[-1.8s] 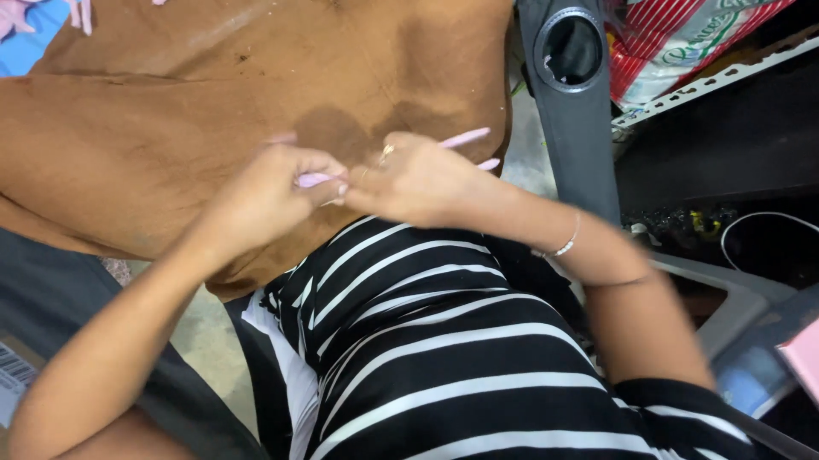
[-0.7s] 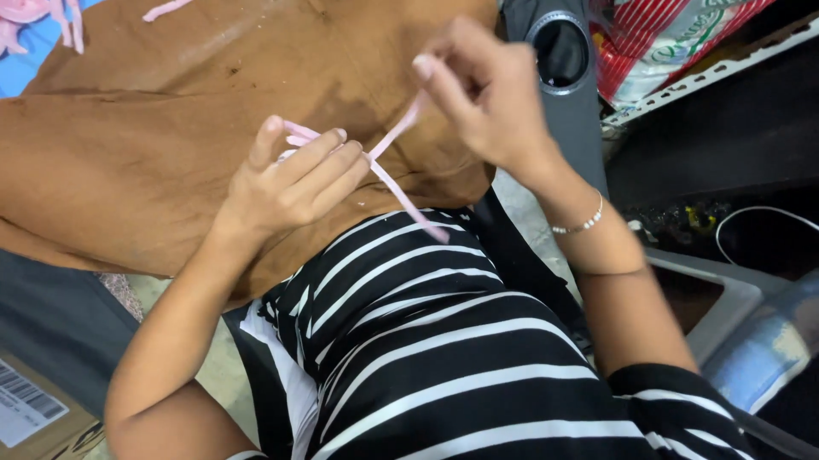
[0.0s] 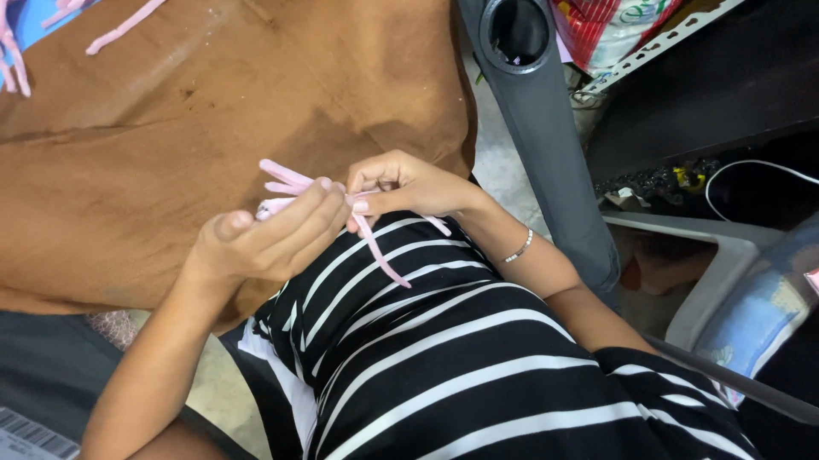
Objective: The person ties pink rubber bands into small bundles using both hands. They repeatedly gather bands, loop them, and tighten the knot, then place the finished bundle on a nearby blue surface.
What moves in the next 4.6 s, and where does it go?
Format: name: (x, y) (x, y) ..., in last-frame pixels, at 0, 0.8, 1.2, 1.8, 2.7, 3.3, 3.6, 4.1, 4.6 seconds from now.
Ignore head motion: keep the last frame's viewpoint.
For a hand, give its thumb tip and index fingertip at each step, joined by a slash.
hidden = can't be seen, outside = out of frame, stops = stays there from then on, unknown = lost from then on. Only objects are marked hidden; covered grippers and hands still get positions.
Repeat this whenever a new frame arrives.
pink pipe-cleaner petal bundle: (320, 192) (336, 193) (360, 196) (408, 140) (372, 191) (396, 167) (366, 192) stops
left hand: (335, 211)/(344, 197) (336, 194)/(324, 211) (371, 206)/(374, 155) (378, 223)/(361, 188) (262, 189)/(213, 159) (360, 183)/(361, 171) (345, 187)/(351, 195) (340, 186)/(347, 182) (353, 187)/(346, 178)
right hand: (351, 207)/(344, 211) (352, 197)/(362, 195) (371, 208)/(375, 211) (407, 169)/(403, 174) (372, 209)/(377, 219) (389, 187)/(382, 182) (368, 218)/(372, 224) (361, 209)/(363, 222) (368, 204)/(361, 199)

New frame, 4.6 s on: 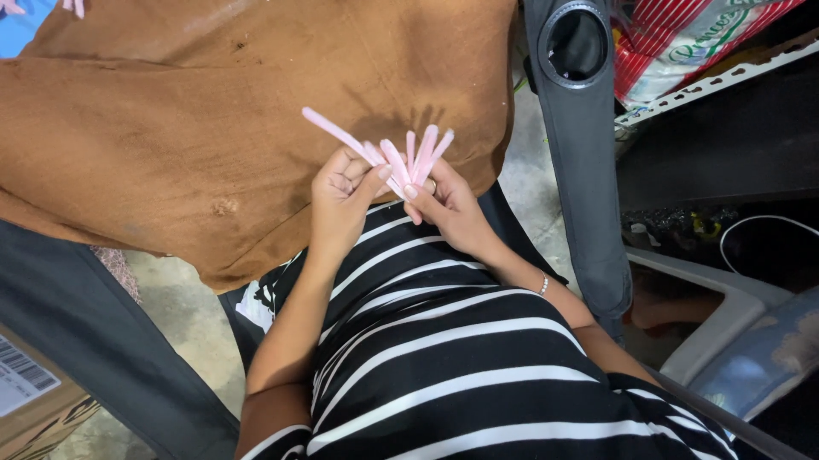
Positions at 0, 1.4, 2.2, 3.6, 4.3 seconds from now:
pink pipe-cleaner petal bundle: (407, 169) (387, 173) (376, 181) (399, 166) (414, 145)
left hand: (392, 165)/(386, 155) (407, 169)/(398, 140) (392, 166)/(404, 131) (395, 176)/(408, 163) (434, 168)/(440, 156)
right hand: (406, 184)/(400, 177) (393, 194)/(400, 210) (389, 207)/(392, 226) (412, 161)/(410, 143) (420, 142)/(416, 113)

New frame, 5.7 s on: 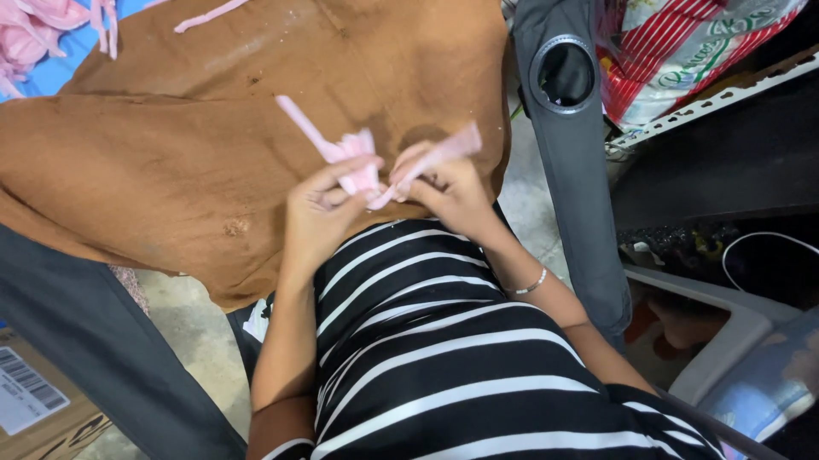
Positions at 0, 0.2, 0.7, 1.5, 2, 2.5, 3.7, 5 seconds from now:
pink pipe-cleaner petal bundle: (357, 166) (374, 169) (383, 180) (402, 183) (406, 192) (435, 245) (400, 188) (382, 179)
left hand: (378, 194)/(367, 154) (394, 194)/(393, 163) (402, 201)/(400, 173) (425, 212)/(431, 187) (425, 213)/(436, 193) (454, 274)/(470, 254) (413, 188)/(404, 174) (384, 171)/(385, 162)
right hand: (394, 187)/(392, 189) (400, 177)/(399, 164) (403, 171)/(405, 154) (428, 144)/(437, 134) (414, 180)/(409, 165) (452, 243)/(430, 230) (411, 179)/(407, 177) (393, 189)/(391, 197)

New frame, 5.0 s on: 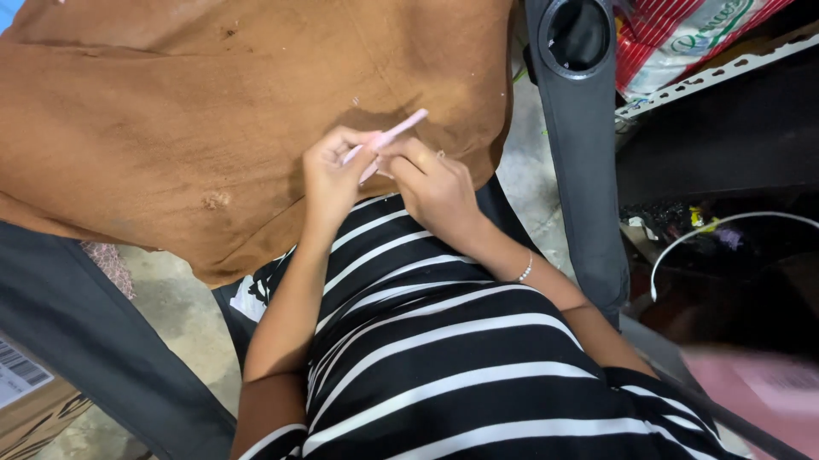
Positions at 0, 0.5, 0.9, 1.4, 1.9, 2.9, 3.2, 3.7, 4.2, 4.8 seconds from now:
pink pipe-cleaner petal bundle: (375, 149) (393, 183) (401, 205) (385, 165) (400, 179) (381, 181) (378, 199) (414, 218) (394, 165) (391, 175)
left hand: (378, 141)/(378, 130) (400, 174)/(408, 164) (412, 201)/(420, 191) (385, 156)/(387, 144) (412, 176)/(413, 172) (395, 179)/(388, 161) (397, 185)/(397, 161) (400, 210)/(415, 197) (382, 167)/(371, 146) (387, 164)/(383, 145)
right hand: (387, 161)/(386, 170) (408, 163)/(409, 161) (408, 167)/(405, 182) (398, 172)/(391, 174) (411, 158)/(408, 154) (399, 182)/(400, 179) (412, 180)/(399, 181) (400, 215)/(397, 207) (422, 180)/(424, 181) (401, 184)/(403, 172)

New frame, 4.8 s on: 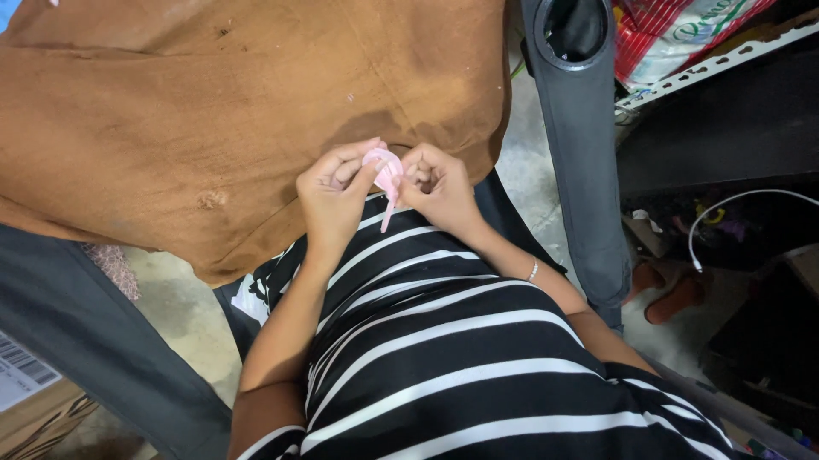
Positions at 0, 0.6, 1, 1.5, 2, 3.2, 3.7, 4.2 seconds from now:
pink pipe-cleaner petal bundle: (385, 171) (398, 173) (400, 164) (399, 171) (413, 180) (385, 162) (213, 70) hidden
left hand: (381, 161)/(376, 141) (393, 175)/(401, 151) (406, 171)/(407, 158) (408, 175)/(418, 180) (419, 198)/(426, 207) (399, 181)/(405, 175) (231, 83)/(233, 69) outside
right hand: (396, 181)/(398, 169) (406, 157)/(403, 148) (406, 150)/(404, 145) (393, 142)/(390, 139) (419, 143)/(401, 156) (382, 161)/(366, 124) (380, 120)/(374, 54) (341, 6)/outside

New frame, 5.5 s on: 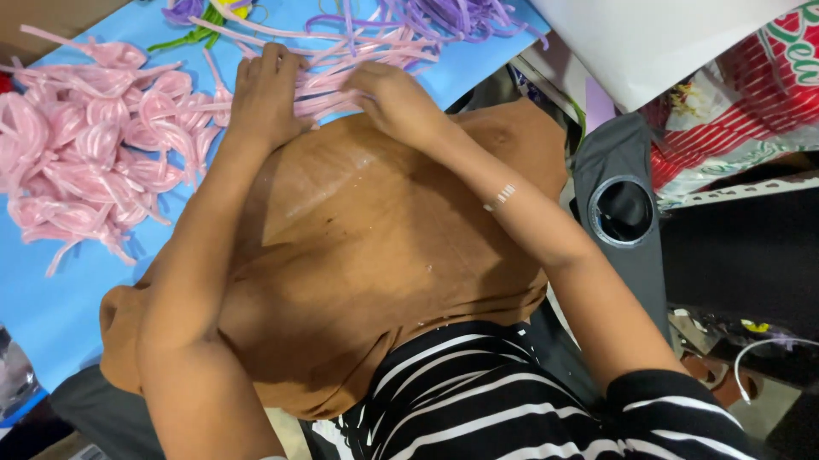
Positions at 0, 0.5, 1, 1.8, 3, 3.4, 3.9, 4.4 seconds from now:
bunch of straight pink pipe cleaners: (326, 82) (298, 59) (293, 33) (269, 31) (405, 69) (411, 99) (387, 76) (441, 226)
left hand: (313, 127)/(303, 65) (275, 91)/(267, 66) (258, 62)/outside (291, 37)/(301, 22) outside (219, 11)/(113, 50) (287, 34)/(289, 34) (257, 84)/(150, 67)
right hand: (359, 101)/(344, 91) (351, 55)/(333, 52) (358, 1)/(360, 26) (314, 59)/(326, 54) outside/(416, 21) (407, 24)/(388, 57) (407, 81)/(384, 80) (455, 245)/(458, 248)

